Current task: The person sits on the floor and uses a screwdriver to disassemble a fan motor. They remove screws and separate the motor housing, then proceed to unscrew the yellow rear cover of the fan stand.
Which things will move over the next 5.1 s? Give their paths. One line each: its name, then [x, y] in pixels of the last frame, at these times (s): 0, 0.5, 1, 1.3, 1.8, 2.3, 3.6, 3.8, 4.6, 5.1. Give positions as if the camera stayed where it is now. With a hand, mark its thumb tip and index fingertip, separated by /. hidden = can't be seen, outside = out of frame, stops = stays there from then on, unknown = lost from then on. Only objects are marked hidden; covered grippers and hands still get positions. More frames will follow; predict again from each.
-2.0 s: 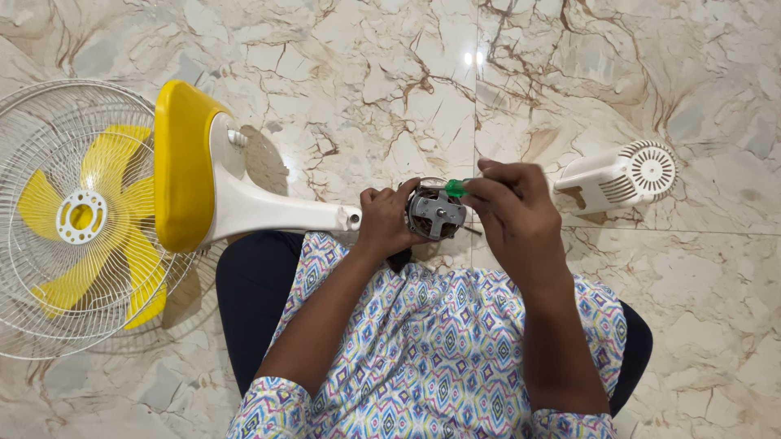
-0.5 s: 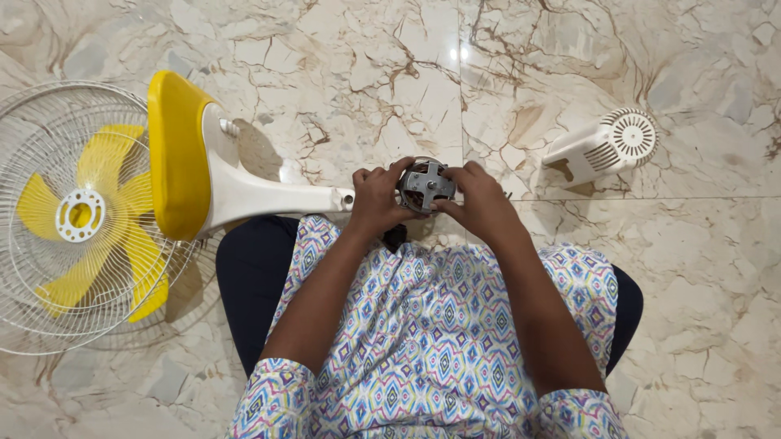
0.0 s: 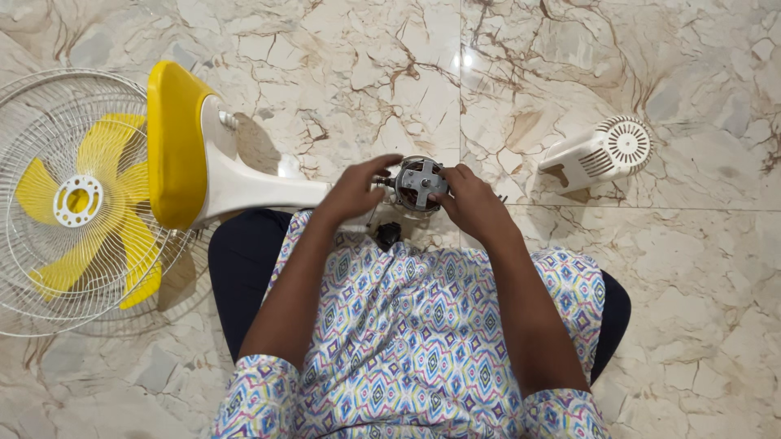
left hand: [385, 192]/[403, 153] [407, 165]/[408, 159] [399, 168]/[404, 164] [388, 192]/[397, 155] [401, 216]/[397, 160] [403, 217]/[405, 157] stops
right hand: [431, 197]/[442, 176] [432, 197]/[443, 178] [431, 198]/[442, 178] [430, 199]/[440, 176] [432, 208]/[437, 181] [434, 212]/[442, 187] [420, 153]/[421, 148] [419, 153]/[421, 149] [417, 158]/[408, 147] [428, 160]/[412, 141]

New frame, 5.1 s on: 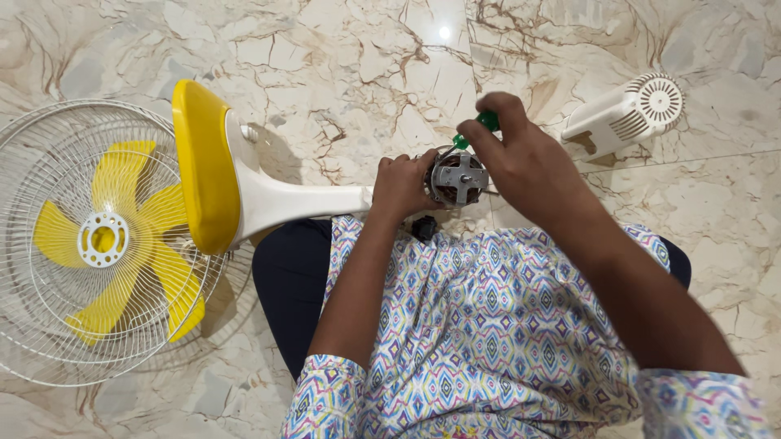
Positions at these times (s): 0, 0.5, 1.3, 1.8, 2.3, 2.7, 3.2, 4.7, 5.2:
green-handled screwdriver: [465, 138] [469, 143] [469, 139] [466, 144] [473, 140] [478, 133] [487, 131] [483, 139] [481, 147]
right hand: [484, 145]/[466, 127] [487, 157]/[479, 141] [492, 135]/[477, 112] [476, 146]/[479, 135] [479, 140]/[489, 125] [492, 132]/[500, 112] [496, 118]/[513, 97] [491, 139]/[491, 112] [482, 153]/[495, 127]

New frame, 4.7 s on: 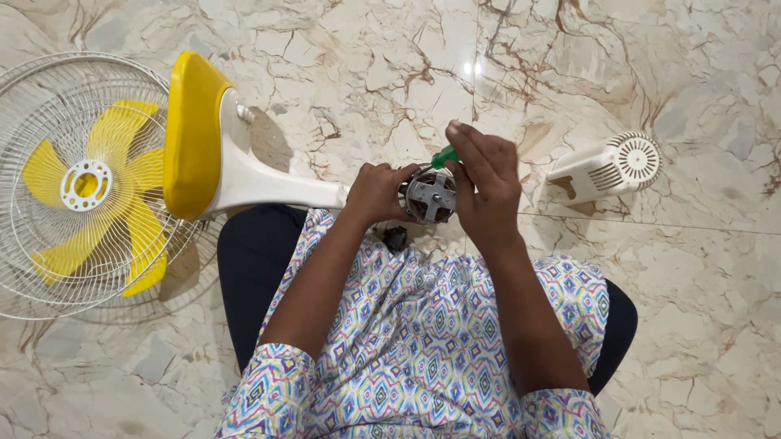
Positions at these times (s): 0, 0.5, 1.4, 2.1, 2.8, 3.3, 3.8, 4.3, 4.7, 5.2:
right hand: [451, 160]/[451, 133] [442, 172]/[454, 149] [447, 170]/[452, 155] [461, 178]/[448, 158] [450, 175]/[456, 159] [437, 184]/[454, 155] [448, 175]/[463, 158] [457, 169]/[468, 146] [457, 176]/[445, 159] [468, 169]/[460, 151]

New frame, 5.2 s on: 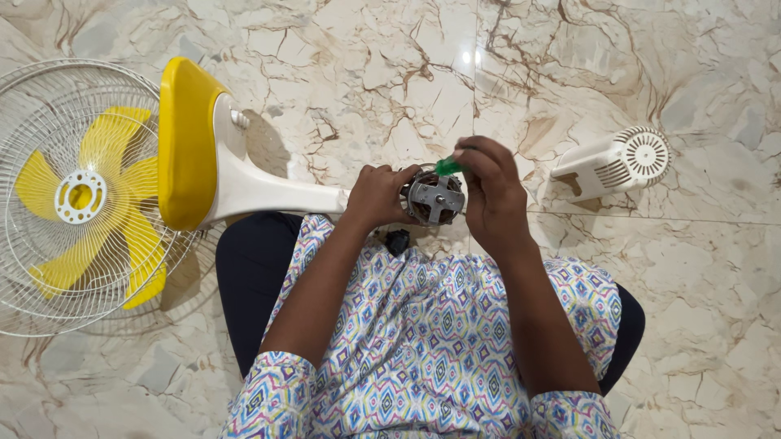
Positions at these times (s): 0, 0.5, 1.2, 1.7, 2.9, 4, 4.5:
green-handled screwdriver: [445, 167] [450, 169] [446, 168] [443, 170] [473, 161] [429, 199] [429, 202]
left hand: [421, 226]/[421, 170] [420, 227]/[421, 170] [417, 226]/[419, 172] [418, 226]/[420, 171] [417, 228]/[419, 175] [410, 202]/[422, 167] [414, 213]/[416, 176]
right hand: [468, 170]/[459, 152] [456, 169]/[465, 157] [462, 176]/[456, 159] [450, 183]/[452, 157] [462, 171]/[467, 143] [433, 232]/[440, 196] [431, 236]/[438, 196]

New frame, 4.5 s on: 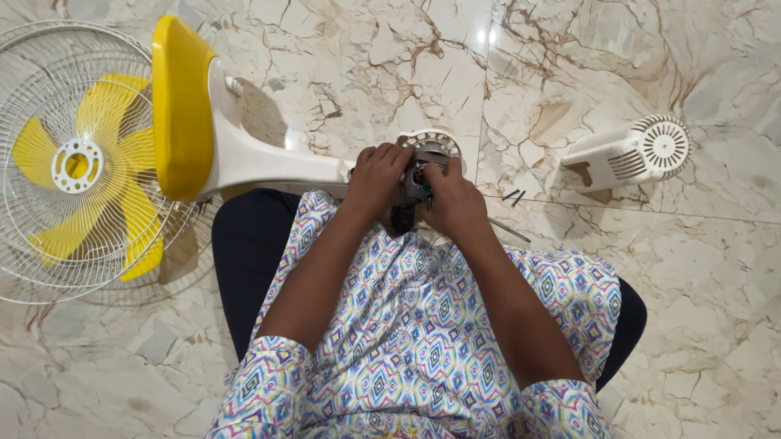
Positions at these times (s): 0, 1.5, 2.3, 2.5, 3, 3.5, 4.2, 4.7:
green-handled screwdriver: [420, 177] [431, 210] [477, 188] [494, 192] [453, 213] [414, 219] stops
left hand: [406, 188]/[408, 150] [397, 162]/[409, 146] [410, 181]/[417, 167] [407, 187]/[415, 171] [418, 200]/[413, 158] [413, 196]/[412, 159] stops
right hand: [421, 212]/[429, 172] [422, 204]/[435, 216] [462, 191]/[476, 182] [479, 198]/[494, 186] [452, 233]/[459, 223] [407, 249]/[412, 236] [410, 251]/[414, 238] [398, 257]/[404, 245]

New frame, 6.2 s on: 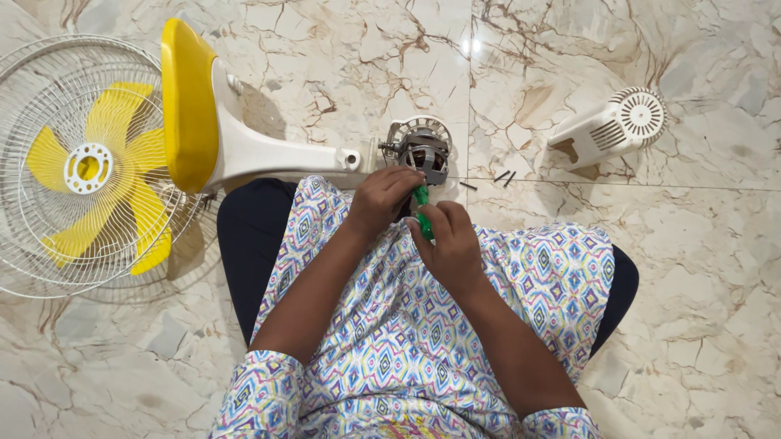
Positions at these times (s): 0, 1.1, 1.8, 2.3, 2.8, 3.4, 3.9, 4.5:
right hand: [409, 222]/[423, 207] [408, 237]/[401, 228] [404, 238]/[399, 221] [409, 236]/[397, 225] [409, 228]/[416, 212] [400, 227]/[422, 199] [414, 229]/[417, 216] [409, 230]/[418, 213]

